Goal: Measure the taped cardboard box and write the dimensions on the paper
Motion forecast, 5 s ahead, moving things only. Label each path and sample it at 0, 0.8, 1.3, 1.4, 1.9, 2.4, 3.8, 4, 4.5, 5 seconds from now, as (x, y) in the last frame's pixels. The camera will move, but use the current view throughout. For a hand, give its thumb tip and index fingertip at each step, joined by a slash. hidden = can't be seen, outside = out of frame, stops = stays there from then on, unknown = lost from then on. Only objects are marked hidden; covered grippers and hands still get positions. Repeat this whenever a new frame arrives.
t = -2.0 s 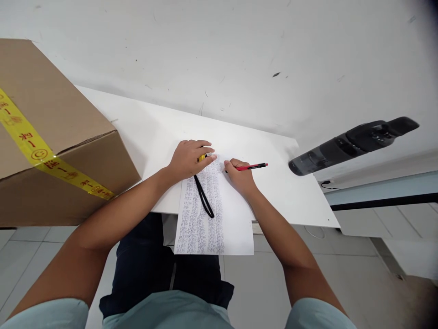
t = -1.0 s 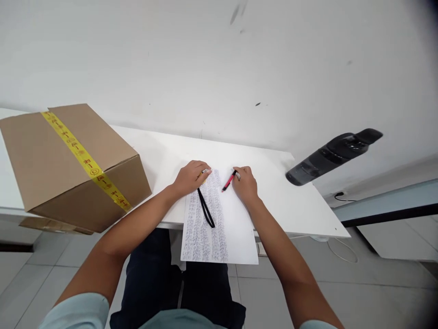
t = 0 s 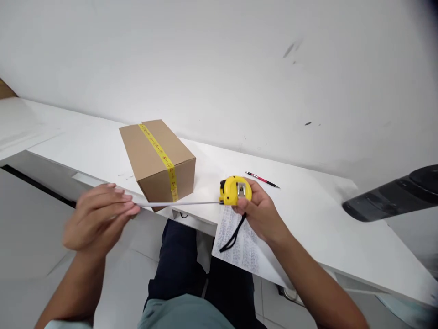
cardboard box with yellow tape: (159, 163) (159, 163) (160, 164) (162, 163) (182, 166) (210, 174) (203, 169) (218, 173) (204, 166) (219, 178)
yellow tape measure: (235, 191) (200, 140) (203, 143) (206, 144) (228, 155) (269, 182) (277, 202) (284, 199) (307, 196) (329, 191)
left hand: (140, 209)/(134, 210) (141, 194)/(138, 175) (165, 183)/(138, 162) (166, 181)/(142, 164) (174, 184)/(159, 162) (196, 198)/(185, 173) (238, 198)/(250, 189) (223, 215)/(236, 222) (178, 181)/(167, 158) (180, 181)/(177, 154)
right hand: (235, 198)/(235, 180) (199, 148)/(203, 129) (201, 150)/(206, 130) (204, 151)/(209, 131) (225, 163)/(235, 143) (265, 194)/(281, 170) (273, 204)/(281, 201) (281, 200)/(289, 199) (304, 196)/(310, 201) (324, 199)/(333, 190)

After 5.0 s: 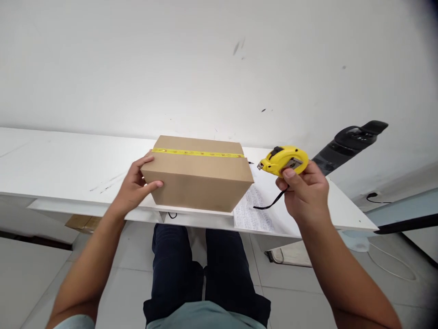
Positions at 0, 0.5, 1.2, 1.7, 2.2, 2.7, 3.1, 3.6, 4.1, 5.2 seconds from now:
cardboard box with yellow tape: (198, 172) (204, 171) (204, 171) (204, 171) (204, 171) (204, 171) (204, 171) (204, 171) (207, 181) (221, 186)
yellow tape measure: (285, 161) (226, 223) (309, 147) (279, 163) (279, 163) (281, 163) (281, 182) (254, 223) (259, 245) (197, 251)
left hand: (161, 182)/(153, 156) (209, 248)/(212, 251) (115, 156)/(112, 148) (143, 171)/(148, 160) (153, 176)/(154, 161) (151, 175)/(150, 167) (185, 216)/(196, 218) (198, 232)/(179, 212) (146, 183)/(141, 159) (205, 137)/(199, 137)
right hand: (282, 168)/(287, 160) (223, 248)/(226, 212) (302, 162)/(321, 137) (278, 171)/(283, 151) (277, 172)/(281, 151) (278, 172)/(285, 151) (282, 193)/(282, 166) (256, 231)/(269, 183) (264, 258)/(251, 211) (198, 260)/(235, 222)

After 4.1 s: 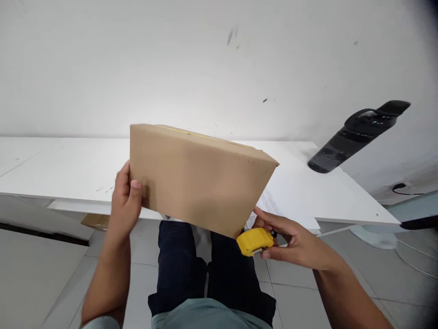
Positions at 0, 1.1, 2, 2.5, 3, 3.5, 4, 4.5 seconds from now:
cardboard box with yellow tape: (198, 178) (217, 183) (217, 180) (217, 180) (217, 180) (215, 183) (171, 171) (161, 148)
yellow tape measure: (255, 241) (194, 247) (268, 226) (278, 164) (277, 165) (275, 166) (218, 174) (222, 224)
left hand: (140, 182)/(136, 160) (200, 134)/(195, 134) (207, 260)/(208, 264) (170, 202)/(169, 200) (184, 213)/(186, 197) (184, 227)/(189, 196) (138, 191)/(130, 175) unknown
right hand: (260, 254)/(247, 207) (195, 256)/(230, 219) (264, 238)/(275, 197) (278, 166)/(285, 150) (276, 168)/(281, 152) (274, 168)/(281, 154) (211, 184)/(217, 163) (217, 247)/(226, 207)

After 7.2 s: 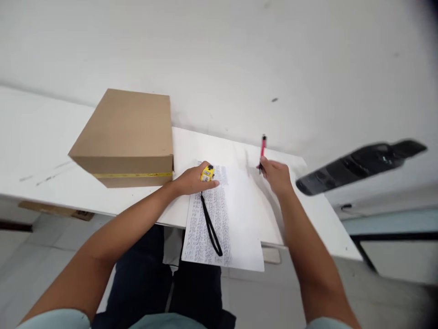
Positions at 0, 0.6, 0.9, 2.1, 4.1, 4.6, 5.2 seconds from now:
yellow tape measure: (207, 174) (208, 173) (208, 173) (209, 173) (212, 180) (213, 241) (223, 221)
red and black pen: (263, 154) (253, 180) (252, 180) (254, 181) (248, 177) (243, 167) (243, 167)
left hand: (219, 184)/(210, 176) (221, 183)/(212, 175) (221, 182)/(211, 175) (222, 183)/(212, 175) (223, 193)/(215, 176) (224, 264)/(219, 215) (180, 186)/(164, 152)
right hand: (258, 158)/(256, 173) (231, 182)/(232, 185) (231, 183)/(231, 186) (233, 183)/(234, 186) (246, 171)/(242, 165) (235, 211)/(230, 187) (217, 222)/(221, 209)

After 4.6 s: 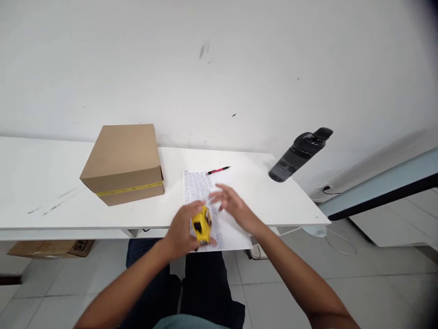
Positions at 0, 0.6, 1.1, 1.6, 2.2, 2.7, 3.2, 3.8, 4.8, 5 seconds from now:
cardboard box with yellow tape: (126, 163) (126, 163) (129, 167) (145, 190) (145, 190) (145, 190) (145, 190) (145, 190) (124, 197) (137, 194)
yellow tape measure: (202, 225) (210, 211) (224, 185) (203, 221) (231, 178) (206, 184) (207, 186) (215, 229) (224, 199) (228, 200)
left hand: (215, 242)/(203, 203) (168, 184)/(154, 163) (161, 189)/(148, 171) (196, 245)/(195, 220) (69, 200)/(62, 194) (91, 230)/(106, 202) (97, 226)/(95, 212) (205, 263)/(189, 222) (55, 224)/(53, 212) (75, 216)/(76, 199)
right hand: (216, 199)/(211, 183) (204, 211)/(208, 203) (222, 181)/(223, 183) (202, 225)/(197, 210) (223, 185)/(233, 166) (197, 192)/(207, 166) (200, 193)/(211, 169) (212, 236)/(215, 215) (226, 196)/(224, 197) (232, 194)/(228, 197)

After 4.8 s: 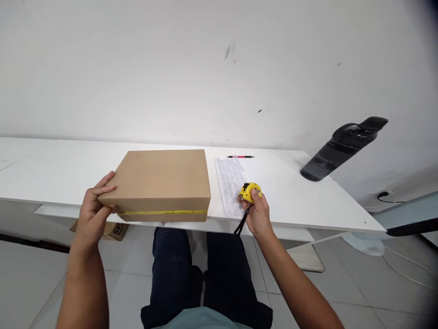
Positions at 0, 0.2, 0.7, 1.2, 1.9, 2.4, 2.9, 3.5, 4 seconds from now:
cardboard box with yellow tape: (161, 185) (171, 183) (184, 175) (184, 175) (184, 175) (184, 175) (184, 175) (178, 179) (199, 194)
yellow tape measure: (250, 193) (255, 193) (241, 226) (264, 186) (250, 172) (254, 175) (231, 229) (229, 235) (189, 266)
left hand: (116, 199)/(115, 190) (127, 195)/(128, 183) (216, 251)/(218, 244) (126, 191)/(124, 190) (135, 194)/(130, 179) (134, 191)/(135, 182) (207, 244)/(211, 250) (140, 186)/(126, 175) (188, 139)/(186, 143)
right hand: (253, 188)/(250, 191) (260, 187)/(255, 191) (245, 231)/(243, 210) (253, 193)/(275, 181) (244, 176)/(257, 158) (248, 180)/(263, 164) (229, 235)/(233, 214) (222, 246)/(221, 223) (181, 299)/(181, 248)

